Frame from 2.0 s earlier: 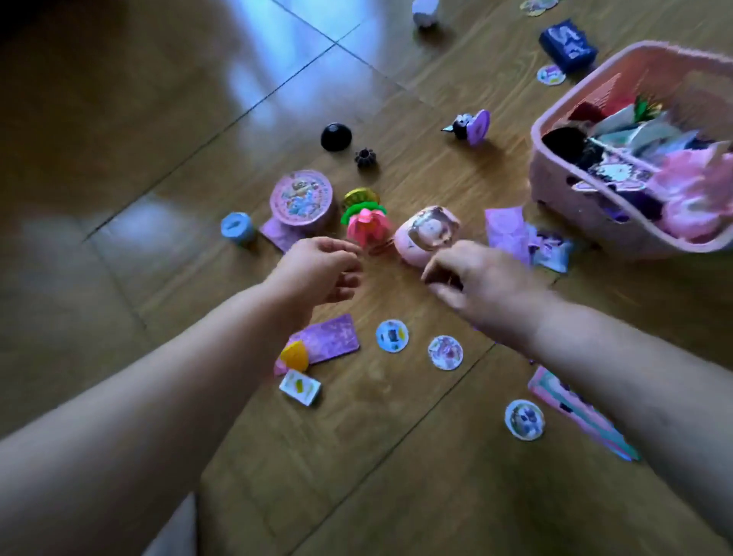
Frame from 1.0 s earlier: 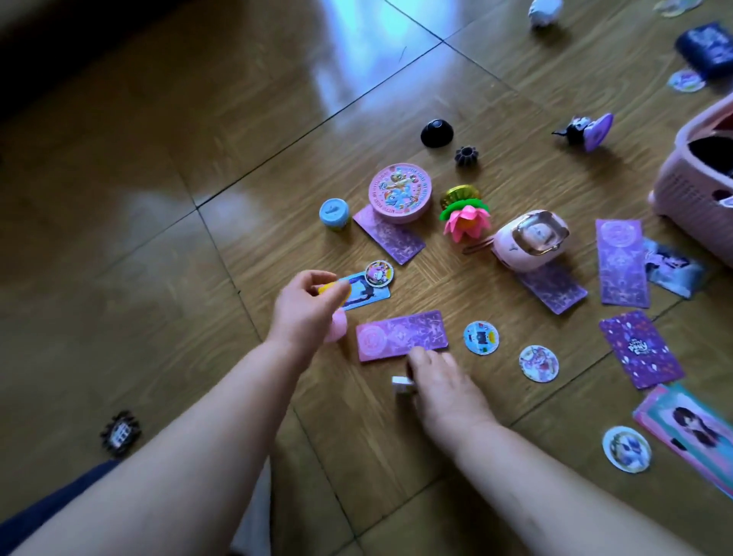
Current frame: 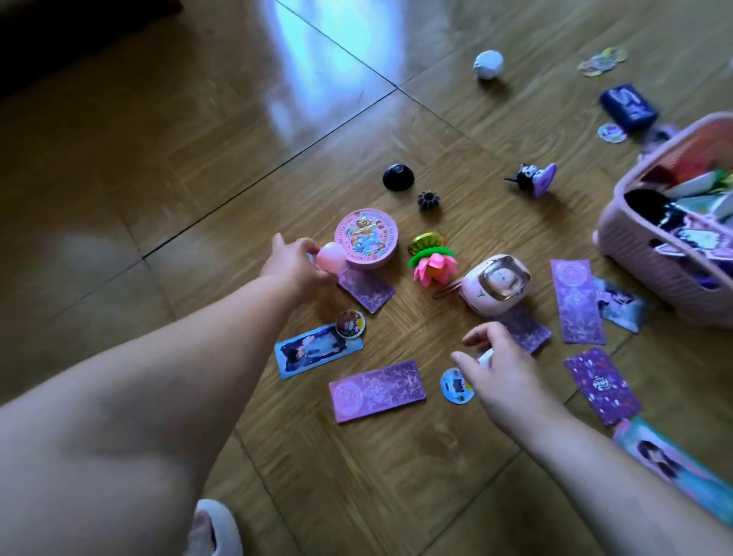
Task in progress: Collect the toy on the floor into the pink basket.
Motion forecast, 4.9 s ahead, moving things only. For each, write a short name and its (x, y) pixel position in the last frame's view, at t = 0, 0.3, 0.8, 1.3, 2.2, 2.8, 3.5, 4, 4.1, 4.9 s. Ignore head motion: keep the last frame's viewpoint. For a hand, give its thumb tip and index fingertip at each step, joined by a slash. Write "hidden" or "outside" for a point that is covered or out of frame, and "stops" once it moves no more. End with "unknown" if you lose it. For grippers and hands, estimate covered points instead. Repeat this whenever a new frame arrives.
small yellow toy: hidden hidden hidden (705, 187) (691, 184) (683, 182) stops
small white tile with yellow picture: (487, 358) (443, 277) (637, 242) outside (717, 222) (690, 219) stops
light pink ball toy: (331, 258) (346, 248) (508, 186) outside outside hidden hidden hidden hidden hidden
small round blue container: (371, 240) (405, 230) (471, 211) outside hidden hidden hidden (732, 175) stops
pink lotus flower toy: (432, 261) (432, 261) (613, 205) outside outside stops
pink capsule toy with clear window: (495, 284) (495, 284) (495, 284) (571, 259) outside outside stops
left hand: (339, 276)/(319, 253) (354, 263)/(335, 249) (524, 208)/(512, 204) outside outside (673, 477)/(705, 480) (548, 500)/(566, 500) (599, 462)/(621, 457) (599, 439)/(617, 431) (358, 245)/(362, 234)
right hand: (453, 353)/(466, 345) (420, 278)/(438, 227) (607, 205)/(638, 186) outside (725, 382)/(721, 363) outside outside outside outside (542, 247)/(532, 244)

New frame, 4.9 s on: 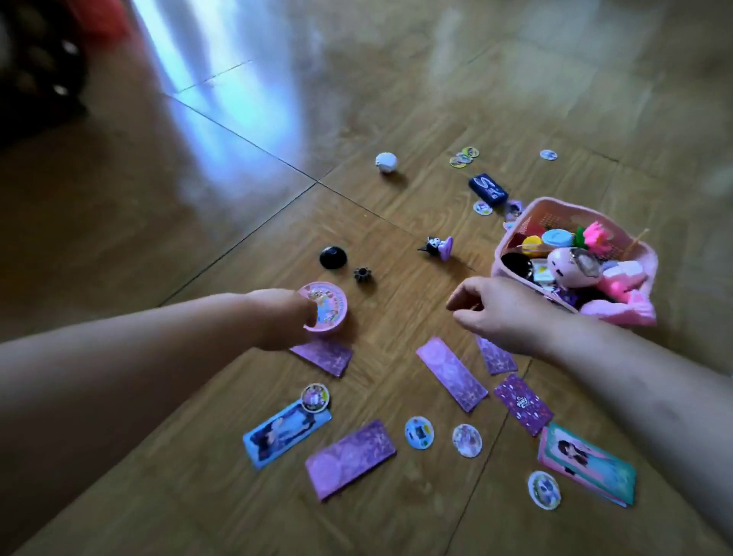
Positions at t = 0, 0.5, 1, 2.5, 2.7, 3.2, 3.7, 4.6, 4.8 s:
round pink cartoon tin: (323, 308) (323, 308) (317, 306) (232, 326) (344, 272) (591, 204) (555, 218) stops
left hand: (313, 332)/(313, 319) (245, 330)/(254, 324) (185, 366)/(195, 358) (196, 340)/(224, 334) (346, 275)/(349, 276) (552, 224)/(517, 216) (502, 220)/(497, 216) (380, 277)/(376, 255) (374, 282)/(370, 277)
right hand: (455, 314)/(448, 312) (310, 347)/(316, 332) (284, 336)/(316, 285) (209, 381)/(213, 292) (327, 307)/(333, 222) (593, 183)/(612, 176) (574, 206)/(576, 192) (467, 271)/(450, 252) (432, 256)/(423, 234)

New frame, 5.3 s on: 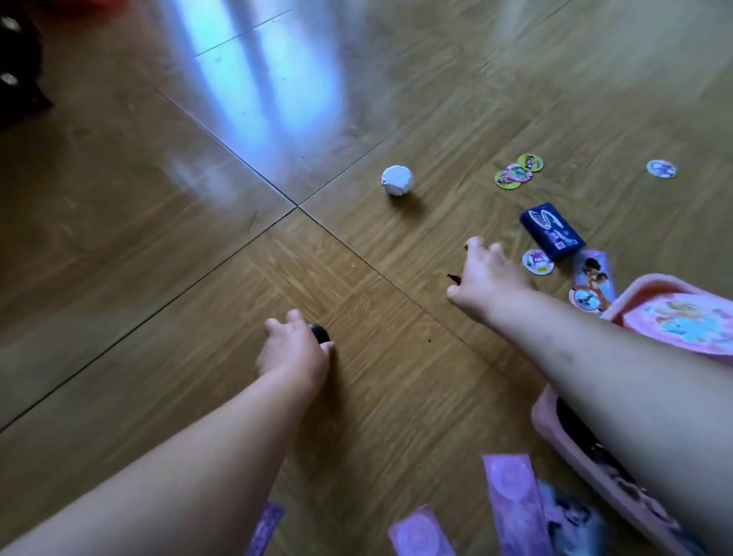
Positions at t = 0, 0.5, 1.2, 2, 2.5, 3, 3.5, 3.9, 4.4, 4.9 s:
pink plastic basket: (647, 395) (647, 395) (647, 395) (647, 395) (647, 395) (647, 395) (647, 395) (647, 395) (682, 433) (704, 437)
black dome toy: (317, 336) (369, 334) (459, 330) (623, 389) (613, 399) stops
black and white figurine on purple base: (460, 276) (539, 265) hidden hidden hidden hidden hidden hidden hidden outside
dark blue box with S logo: (552, 230) (545, 218) (656, 261) outside hidden hidden hidden hidden hidden hidden
white ridged ball toy: (396, 180) (396, 180) (396, 180) (396, 180) (396, 180) (386, 181) (372, 216) (394, 273) outside hidden
left hand: (334, 340)/(298, 325) (363, 343)/(343, 322) (497, 341)/(466, 321) (721, 393)/(700, 381) (381, 325)/(381, 303) (307, 309)/(310, 291) (306, 297)/(311, 280) (374, 319)/(377, 307) (593, 459)/(600, 480) (595, 483)/(618, 491)
right hand: (449, 286)/(474, 248) (511, 243)/(568, 222) (615, 287)/(623, 230) outside (461, 285)/(459, 240) (379, 221)/(389, 163) (374, 224)/(377, 192) (383, 280)/(395, 263) outside outside

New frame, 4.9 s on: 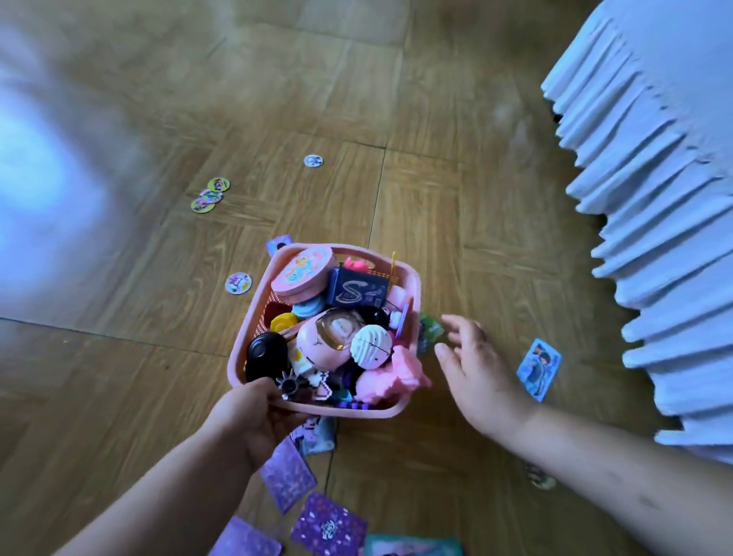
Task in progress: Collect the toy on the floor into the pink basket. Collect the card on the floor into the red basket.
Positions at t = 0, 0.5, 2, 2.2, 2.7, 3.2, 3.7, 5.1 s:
pink plastic basket: (325, 332) (361, 298) outside outside hidden hidden hidden hidden
long light blue character card: (537, 369) (537, 369) (537, 369) (537, 369) (537, 369) (537, 369) (537, 369) (384, 371)
green pony card: (428, 332) (428, 332) (428, 332) (428, 332) (428, 332) (428, 332) (428, 332) (364, 349)
left hand: (278, 400)/(288, 396) (303, 372)/(318, 368) outside outside outside outside unknown
right hand: (435, 345)/(438, 320) (464, 324)/(470, 343) outside outside outside outside unknown

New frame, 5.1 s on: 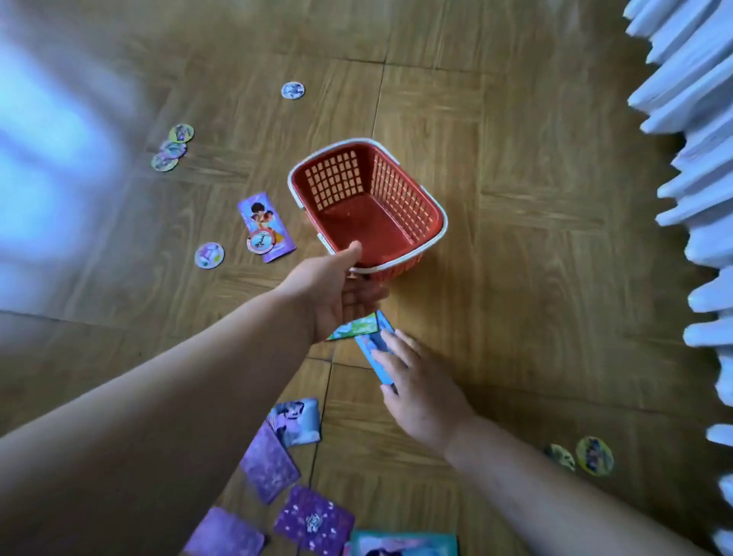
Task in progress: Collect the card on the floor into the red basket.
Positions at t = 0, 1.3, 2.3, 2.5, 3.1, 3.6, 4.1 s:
red basket with white handles: (366, 209) (390, 204) stops
long light blue character card: (379, 347) (312, 346) stops
green pony card: (354, 327) (252, 351) stops
pair of yellow round cards: (578, 456) (319, 423) (326, 433) stops
long purple patterned card: hidden outside outside outside (84, 544) (219, 478) (232, 483)
long purple patterned card: hidden outside outside outside (124, 473) (246, 437) hidden
long purple patterned card: (225, 534) (225, 534) (225, 534) (225, 534) (225, 534) (242, 506) (232, 456)
long purple patterned card: (268, 462) (268, 462) (268, 462) (268, 462) (268, 462) (247, 411) (257, 410)
left hand: (364, 244)/(377, 265) (104, 527)/(128, 448) outside outside outside outside outside
right hand: (385, 394)/(375, 356) (350, 510)/(311, 478) outside outside (121, 547)/(141, 502) (228, 494)/(267, 464) (232, 473)/(266, 453)

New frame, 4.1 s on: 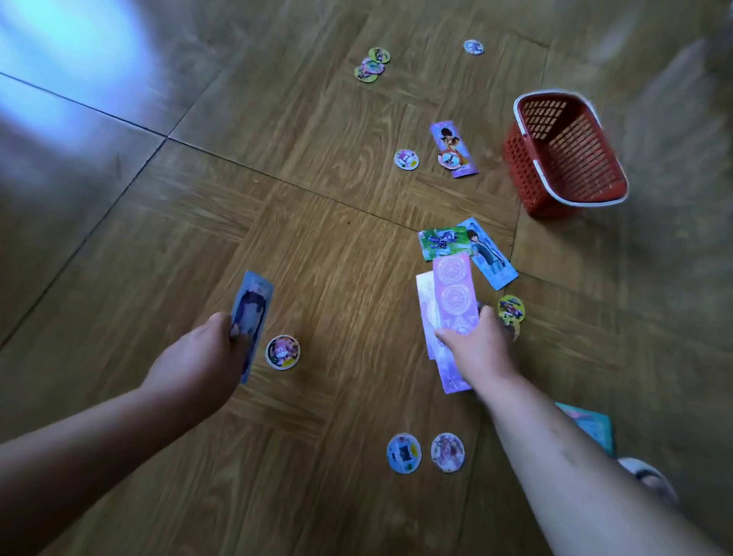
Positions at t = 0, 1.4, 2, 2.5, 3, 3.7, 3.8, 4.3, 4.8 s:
long purple patterned card: (458, 327) (409, 345) (383, 338) (464, 372) (596, 406) stops
long blue card with dark-haired figure: (249, 321) hidden (437, 310) (460, 390) hidden hidden hidden hidden hidden
long teal card with girl picture: (588, 425) (588, 425) (562, 443) (482, 371) (613, 403) (620, 412) stops
left hand: (243, 323)/(228, 343) (410, 324)/(416, 332) (402, 313)/(391, 317) (467, 360)/(484, 365) (441, 477)/(458, 463) (385, 501)/(455, 451) (403, 491)/(467, 450) (444, 467)/(462, 448) outside
right hand: (438, 328)/(465, 319) (471, 365)/(486, 350) (551, 464)/(576, 426) (491, 366)/(484, 363) (620, 427)/(638, 422) outside outside outside outside

